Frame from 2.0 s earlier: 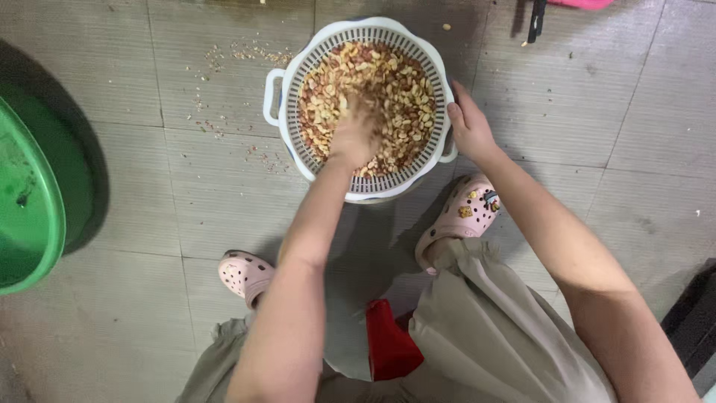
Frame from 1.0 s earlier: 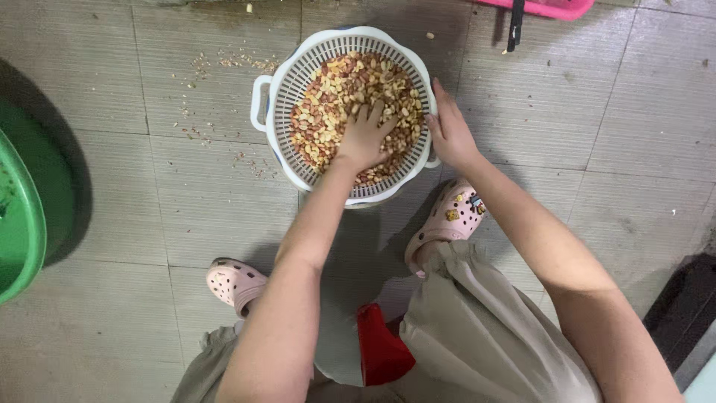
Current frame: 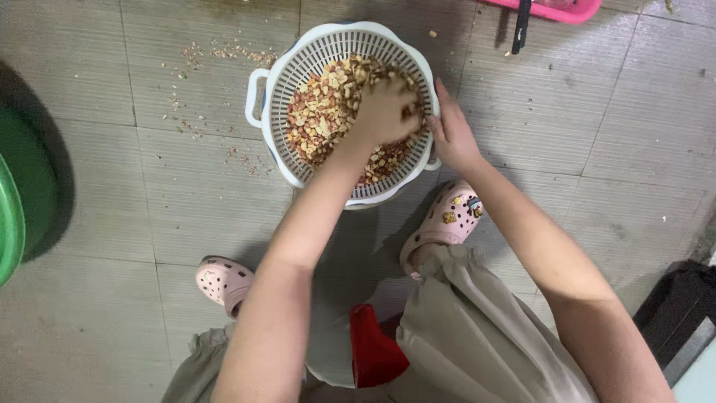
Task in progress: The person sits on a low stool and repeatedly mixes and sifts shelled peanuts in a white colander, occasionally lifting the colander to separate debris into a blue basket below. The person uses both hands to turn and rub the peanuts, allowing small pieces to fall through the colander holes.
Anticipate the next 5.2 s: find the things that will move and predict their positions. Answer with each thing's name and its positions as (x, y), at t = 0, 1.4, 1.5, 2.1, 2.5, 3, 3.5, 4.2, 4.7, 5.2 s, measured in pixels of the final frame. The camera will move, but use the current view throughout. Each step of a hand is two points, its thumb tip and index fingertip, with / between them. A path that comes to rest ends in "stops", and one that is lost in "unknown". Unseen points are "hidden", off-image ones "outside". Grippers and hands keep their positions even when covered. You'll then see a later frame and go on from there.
white colander of shelled peanuts: (349, 114) (349, 114) (349, 114) (349, 114) (349, 114) (349, 114) (371, 97) (376, 73) (375, 109) (371, 104)
left hand: (404, 123)/(401, 107) (361, 68)/(360, 61) (384, 80)/(380, 69) (382, 132)/(382, 93) (386, 149)/(387, 127) (380, 153)/(363, 120) (293, 93)/(269, 85) (261, 64)/(235, 70) (291, 122)/(257, 116) (241, 90)/(248, 81)
right hand: (431, 117)/(442, 80) (420, 106)/(414, 76) (422, 105)/(416, 76) (422, 108)/(415, 77) (426, 114)/(418, 81) (452, 102)/(464, 86) (465, 117)/(465, 120) (516, 41)/(507, 59) (480, 74)/(487, 82) (492, 53)/(480, 56)

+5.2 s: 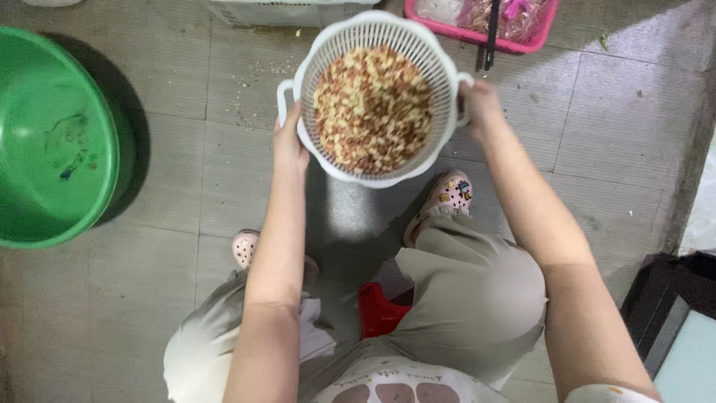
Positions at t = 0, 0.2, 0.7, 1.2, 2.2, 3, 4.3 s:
white colander of shelled peanuts: (376, 100) (359, 77) (372, 89) (358, 101) (354, 104) (357, 93) (360, 80)
left hand: (290, 93)/(293, 90) (252, 54)/(273, 46) (261, 81)/(280, 73) (274, 88)/(293, 77) (278, 105)/(294, 98) (278, 92)/(291, 86) (264, 88)/(288, 84)
right hand: (460, 75)/(452, 78) (464, 72)/(451, 71) (459, 51)/(451, 61) (453, 84)/(442, 83) (449, 126)/(436, 94) (451, 91)/(437, 91) (469, 51)/(455, 49)

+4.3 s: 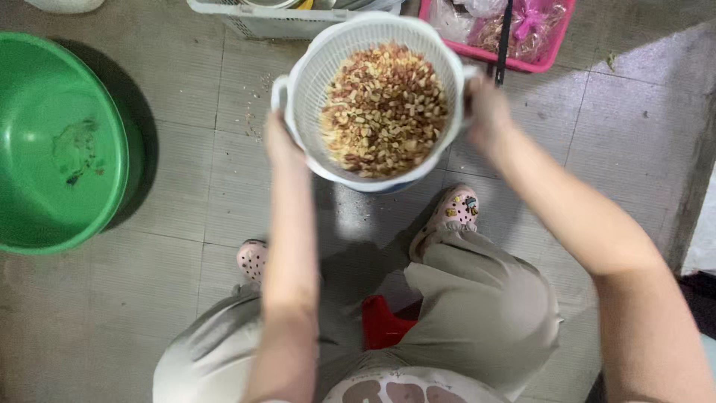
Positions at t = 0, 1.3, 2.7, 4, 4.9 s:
white colander of shelled peanuts: (375, 102) (386, 98) (382, 104) (382, 112) (477, 58)
left hand: (276, 103)/(299, 100) (333, 163)/(317, 142) (374, 101)/(373, 101) (386, 99)/(381, 98) (326, 115)/(334, 114)
right hand: (477, 71)/(464, 68) (464, 128)/(451, 110) (460, 137)/(448, 111) (457, 141)/(450, 112) (520, 123)/(510, 101)

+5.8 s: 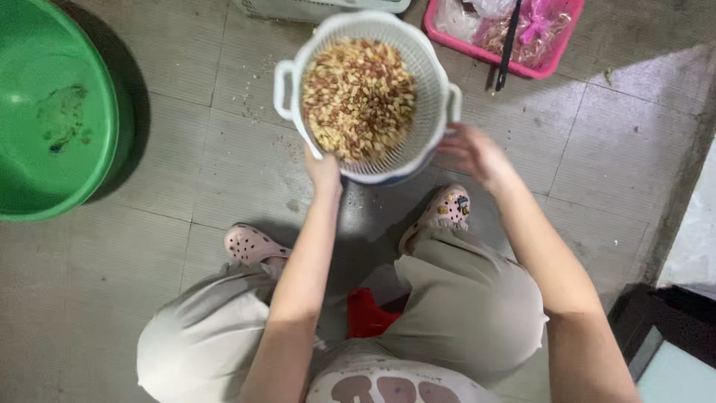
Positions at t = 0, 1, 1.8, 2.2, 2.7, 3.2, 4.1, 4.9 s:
white colander of shelled peanuts: (369, 97) (366, 113) (374, 121) (373, 113) (368, 112) (372, 109) (346, 104) (371, 117)
left hand: (328, 151)/(314, 128) (325, 160)/(320, 142) (324, 153)/(316, 133) (324, 157)/(319, 138) (323, 160)/(318, 141) (322, 155)/(316, 138) (304, 150)/(295, 130) (333, 152)/(313, 132)
right hand: (461, 133)/(442, 130) (493, 135)/(479, 136) (499, 132)/(484, 132) (496, 135)/(482, 136) (493, 137)/(478, 138) (492, 138)/(478, 138) (490, 147)/(477, 146) (440, 154)/(453, 134)

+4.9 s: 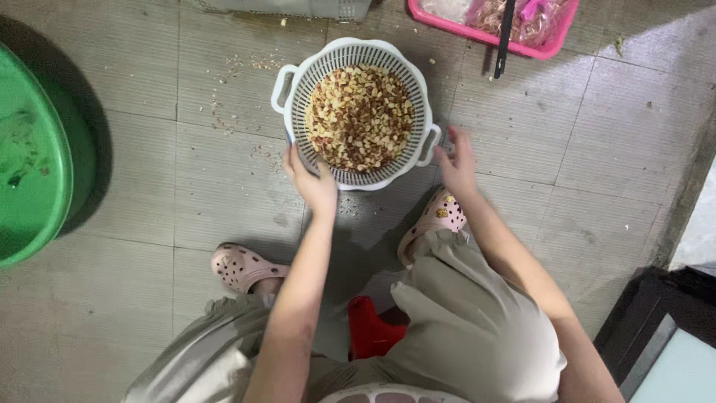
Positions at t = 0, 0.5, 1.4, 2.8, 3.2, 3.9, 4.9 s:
white colander of shelled peanuts: (358, 114) (357, 119) (388, 117) (512, 80) (538, 75) (538, 74) (377, 112)
blue perforated plastic basket: (364, 124) (364, 124) (364, 124) (355, 104) (356, 94) (347, 85) (362, 120)
left hand: (320, 156)/(295, 137) (375, 158)/(341, 119) (312, 133)/(316, 124) (294, 135)/(291, 133) (328, 154)/(317, 162) (292, 139)/(295, 150) (298, 156)/(294, 146)
right hand: (437, 149)/(450, 125) (412, 158)/(425, 123) (457, 139)/(460, 128) (523, 158)/(522, 141) (541, 157)/(541, 142) (546, 159)/(551, 140) (436, 144)/(438, 127)

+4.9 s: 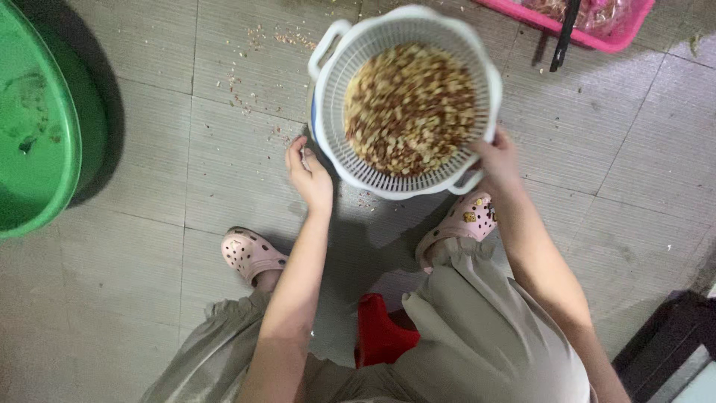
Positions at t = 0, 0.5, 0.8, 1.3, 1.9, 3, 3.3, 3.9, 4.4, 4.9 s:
white colander of shelled peanuts: (407, 103) (384, 109) (384, 109) (376, 113) stops
left hand: (318, 146)/(315, 135) (399, 150)/(378, 98) (385, 122)/(393, 101) (399, 161)/(370, 102) (376, 131)/(371, 121) (401, 141)/(387, 104) (386, 153)/(399, 114) (397, 162)/(387, 98) (392, 136)/(391, 119) (379, 51)/(374, 58)
right hand: (470, 145)/(474, 125) (416, 162)/(426, 125) (416, 164)/(420, 127) (394, 130)/(390, 88) (399, 126)/(395, 116) (418, 132)/(413, 114) stops

